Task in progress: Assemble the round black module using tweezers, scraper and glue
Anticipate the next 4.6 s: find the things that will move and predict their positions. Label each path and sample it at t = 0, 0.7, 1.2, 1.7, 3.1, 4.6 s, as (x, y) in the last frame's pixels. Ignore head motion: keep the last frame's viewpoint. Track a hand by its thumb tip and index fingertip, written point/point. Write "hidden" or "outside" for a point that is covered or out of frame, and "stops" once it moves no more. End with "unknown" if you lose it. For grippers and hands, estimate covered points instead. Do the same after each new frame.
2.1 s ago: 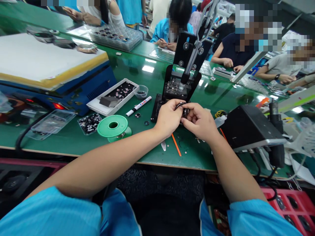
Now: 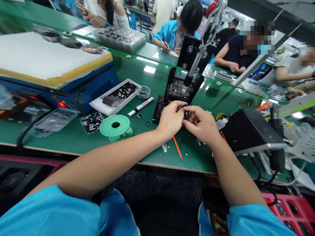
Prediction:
round black module: (186, 113) (185, 113) (186, 112) (186, 111) (190, 123) (190, 123)
left hand: (183, 108)/(187, 104) (183, 107)/(187, 104) (182, 107)/(187, 104) (183, 107)/(187, 104) (192, 117)/(195, 117) (192, 118)/(196, 117)
right hand: (184, 122)/(181, 111) (184, 122)/(182, 110) (183, 123)/(184, 109) (183, 121)/(186, 109) (187, 113)/(194, 113) (201, 112)/(205, 103)

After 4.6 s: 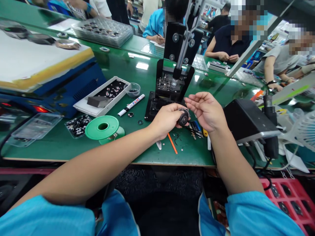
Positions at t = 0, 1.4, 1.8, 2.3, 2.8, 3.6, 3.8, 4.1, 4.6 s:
left hand: (185, 113)/(189, 112) (184, 108)/(189, 104) (184, 109)/(189, 105) (184, 110)/(187, 109) (183, 110)/(187, 110) (184, 111)/(187, 113) stops
right hand: (193, 106)/(197, 96) (186, 102)/(189, 101) (188, 105)/(185, 104) (188, 102)/(190, 100) (184, 104)/(188, 104) (183, 111)/(183, 110) (183, 111)/(184, 111) (183, 113)/(185, 111) (183, 114)/(186, 112)

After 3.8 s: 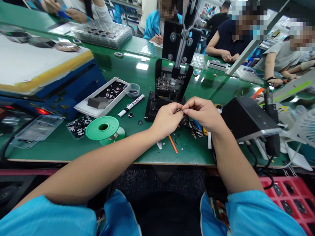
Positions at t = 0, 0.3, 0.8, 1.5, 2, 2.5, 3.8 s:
round black module: (183, 117) (183, 117) (183, 118) (183, 117) (183, 117) (184, 117) (181, 110)
left hand: (184, 112)/(186, 112) (184, 112)/(187, 113) (183, 113)/(187, 114) (182, 112)/(186, 114) (181, 112)/(186, 113) (183, 111)/(187, 112) (178, 102)/(182, 105)
right hand: (183, 111)/(183, 110) (182, 112)/(184, 111) (182, 114)/(186, 111) (181, 112)/(185, 108) (182, 110)/(186, 110) (181, 110)/(186, 108) (181, 117)/(176, 105)

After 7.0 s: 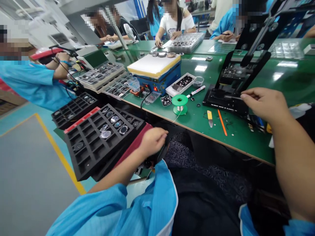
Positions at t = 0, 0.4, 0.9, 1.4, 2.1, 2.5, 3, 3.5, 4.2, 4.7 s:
round black module: (171, 55) (171, 55) (171, 55) (171, 55) (171, 55) (171, 55) (171, 55) (182, 69) (204, 97) (234, 137)
left hand: (165, 135)/(167, 134) (189, 161)/(189, 152) (198, 164)/(198, 158) (199, 165)/(199, 158) (200, 159)/(202, 151) (192, 152)/(190, 147) (187, 164)/(192, 156) (176, 56)/(168, 55) (206, 95)/(208, 91) (236, 137)/(238, 133)
right hand: (243, 98)/(240, 97) (245, 96)/(240, 94) (252, 91)/(249, 84) (246, 92)/(252, 69) (258, 83)/(267, 68) (232, 90)/(235, 95) (260, 99)/(257, 107) (269, 140)/(272, 132) (271, 140)/(270, 134) (271, 138)/(266, 134)

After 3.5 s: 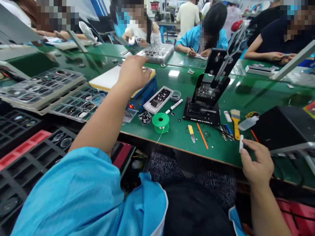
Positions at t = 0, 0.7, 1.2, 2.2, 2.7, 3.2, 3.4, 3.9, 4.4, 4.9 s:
round black module: (160, 86) (185, 116) (214, 149) (212, 151) (214, 153) (218, 151) stops
white pen-shaped tool: (241, 143) (241, 143) (241, 143) (248, 142) (248, 148) (235, 149) (234, 147) (218, 133) (215, 134) (215, 137)
left hand: (152, 73)/(143, 71) (187, 115)/(188, 110) (217, 149)/(217, 145) (213, 155)/(218, 146) (215, 159)/(219, 150) (214, 148)/(216, 144) (222, 151)/(224, 144) (226, 145)/(220, 141) (224, 145)/(220, 140) (223, 146)/(220, 142)
right hand: (240, 148)/(241, 142) (241, 148)/(240, 144) (241, 147)/(237, 143) (259, 147)/(256, 138) (247, 148)/(250, 135) (238, 149)/(240, 139) (235, 148)/(237, 141) (239, 148)/(244, 139) (234, 157)/(243, 144) (236, 157)/(244, 146)

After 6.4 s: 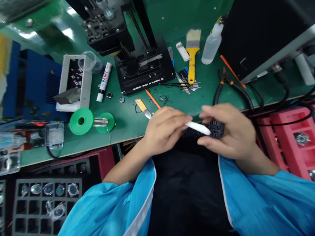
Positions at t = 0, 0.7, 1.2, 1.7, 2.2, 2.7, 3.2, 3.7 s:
white pen-shaped tool: (198, 127) (206, 124) (203, 125) (201, 108) (202, 103) stops
yellow-handled scraper blade: (143, 108) (143, 108) (143, 108) (143, 108) (143, 108) (140, 110) (143, 119) (196, 141)
left hand: (187, 127)/(192, 123) (189, 125)/(180, 114) (188, 125)/(180, 116) (163, 123)/(158, 114) (158, 129)/(148, 107) (160, 135)/(152, 112) (147, 133)/(150, 127) (194, 158)/(192, 151)
right hand: (195, 138)/(200, 108) (198, 133)/(193, 121) (192, 125)/(185, 115) (193, 110)/(190, 100) (193, 112)/(193, 100) (195, 109)/(192, 102) (196, 112)/(189, 108) (192, 150)/(181, 135)

